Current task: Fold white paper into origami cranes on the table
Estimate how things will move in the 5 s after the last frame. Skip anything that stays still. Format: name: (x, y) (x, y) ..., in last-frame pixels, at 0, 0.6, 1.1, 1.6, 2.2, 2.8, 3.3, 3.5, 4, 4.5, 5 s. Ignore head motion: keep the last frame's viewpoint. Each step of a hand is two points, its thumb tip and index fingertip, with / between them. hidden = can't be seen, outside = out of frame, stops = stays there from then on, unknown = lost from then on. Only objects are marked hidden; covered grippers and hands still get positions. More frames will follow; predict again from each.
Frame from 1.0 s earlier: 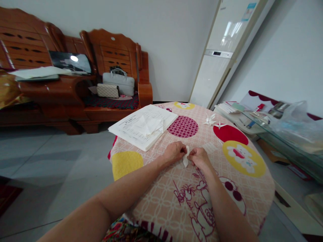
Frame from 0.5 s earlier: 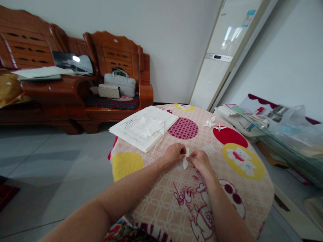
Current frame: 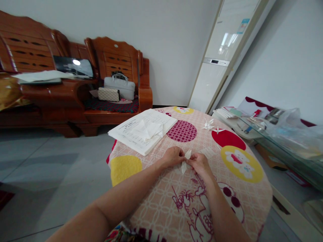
white folded origami paper: (186, 161) (189, 156) (188, 157) (188, 157) (189, 158) (188, 157) (193, 155) (193, 159) (188, 152) (188, 157) (190, 155)
left hand: (184, 158)/(182, 159) (189, 151)/(186, 157) (189, 153)/(186, 154) (189, 153)/(188, 153) (189, 155)/(186, 157) (189, 153)/(184, 153) (187, 153)/(191, 141) (189, 156)/(193, 151) (191, 151)/(187, 154) (192, 155)/(194, 150) (192, 154)/(187, 157)
right hand: (186, 160)/(189, 161) (190, 155)/(190, 159) (189, 156)/(190, 161) (189, 155)/(189, 161) (189, 155)/(189, 159) (189, 152)/(188, 156) (193, 152)/(194, 156) (193, 152)/(194, 157) (192, 153)/(192, 155) (192, 153)/(190, 156) (191, 154)/(193, 158)

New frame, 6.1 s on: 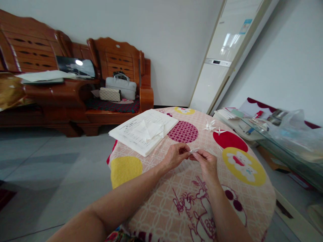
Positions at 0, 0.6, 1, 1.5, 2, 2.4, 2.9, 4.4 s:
white folded origami paper: (193, 152) (192, 148) (191, 149) (191, 149) (189, 149) (189, 153) (187, 157) (186, 157)
left hand: (192, 154)/(189, 154) (190, 152)/(188, 155) (189, 153)/(187, 154) (190, 153)/(186, 141) (190, 154)/(183, 137) (188, 155)/(188, 145) (184, 158)/(187, 154) (183, 157)/(185, 155)
right hand: (194, 153)/(193, 153) (194, 152)/(195, 153) (193, 153)/(196, 153) (193, 153)/(194, 152) (197, 152)/(196, 150) (190, 156)/(191, 160) (188, 160)/(189, 162) (189, 161)/(190, 164)

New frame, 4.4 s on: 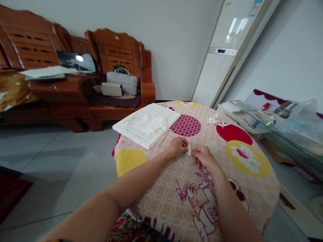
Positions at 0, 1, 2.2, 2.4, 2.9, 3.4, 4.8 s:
white folded origami paper: (189, 150) (189, 149) (189, 149) (189, 148) (188, 148) (194, 140) (195, 136)
left hand: (186, 150)/(187, 148) (185, 150)/(187, 147) (186, 152)/(187, 147) (185, 152)/(187, 146) (187, 153)/(188, 145) (194, 143)/(193, 138) (193, 138)/(193, 137)
right hand: (192, 153)/(192, 157) (190, 155)/(190, 157) (189, 154)/(191, 154) (189, 154)/(191, 153) (189, 154)/(191, 152) (190, 146)/(192, 149) (194, 140)/(194, 147)

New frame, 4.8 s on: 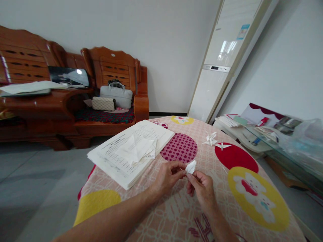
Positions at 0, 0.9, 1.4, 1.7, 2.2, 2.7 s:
right hand: (189, 174)/(189, 183) (191, 172)/(188, 180) (192, 172)/(187, 177) (192, 171)/(187, 176) (191, 171)/(189, 182) (187, 177)/(186, 183)

